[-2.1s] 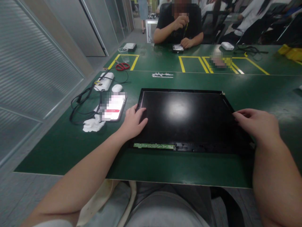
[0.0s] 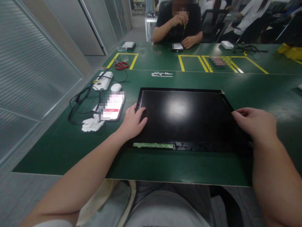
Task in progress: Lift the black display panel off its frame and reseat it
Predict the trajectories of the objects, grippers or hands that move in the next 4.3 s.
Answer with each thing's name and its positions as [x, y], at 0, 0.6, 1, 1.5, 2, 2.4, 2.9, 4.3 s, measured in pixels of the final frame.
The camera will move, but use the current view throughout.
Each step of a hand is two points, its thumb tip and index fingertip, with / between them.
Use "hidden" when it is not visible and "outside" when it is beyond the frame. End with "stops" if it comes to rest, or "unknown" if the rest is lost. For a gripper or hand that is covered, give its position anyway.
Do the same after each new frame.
black display panel: [185, 114] [185, 114] [185, 114] [184, 114] [184, 112] [182, 111] [182, 110] [189, 108]
left hand: [145, 118]/[145, 109] [143, 116]/[140, 105] [139, 115]/[136, 107] [139, 111]/[145, 107] [140, 110]/[141, 101] [144, 110]/[134, 101] [145, 111]/[141, 102] [143, 113]/[144, 92]
right hand: [233, 113]/[234, 115] [231, 111]/[230, 113] [210, 119]/[206, 110] [208, 122]/[202, 112] [209, 121]/[203, 112] [210, 121]/[204, 111] [210, 120]/[205, 110] [234, 106]/[246, 100]

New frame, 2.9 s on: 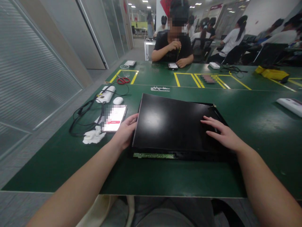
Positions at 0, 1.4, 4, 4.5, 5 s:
black display panel: [180, 122] [185, 120] [238, 109] stops
left hand: [146, 123]/[142, 114] [145, 126]/[146, 106] [148, 125]/[147, 121] [149, 128]/[149, 126] [148, 128]/[149, 127]
right hand: [206, 131]/[200, 122] [225, 118]/[234, 113] [247, 124]/[250, 120] [246, 124]/[250, 119] [249, 121]/[250, 118]

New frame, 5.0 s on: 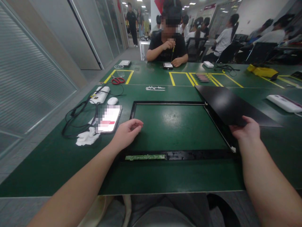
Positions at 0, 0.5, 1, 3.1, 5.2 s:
black display panel: [231, 106] [236, 105] [218, 106] [186, 118] [162, 121]
left hand: [143, 127]/[144, 126] [147, 132]/[149, 133] [142, 129]/[145, 126] unknown
right hand: [241, 118]/[242, 115] [245, 118]/[250, 117] [253, 118]/[254, 115] [238, 123]/[242, 120] [215, 119]/[216, 113]

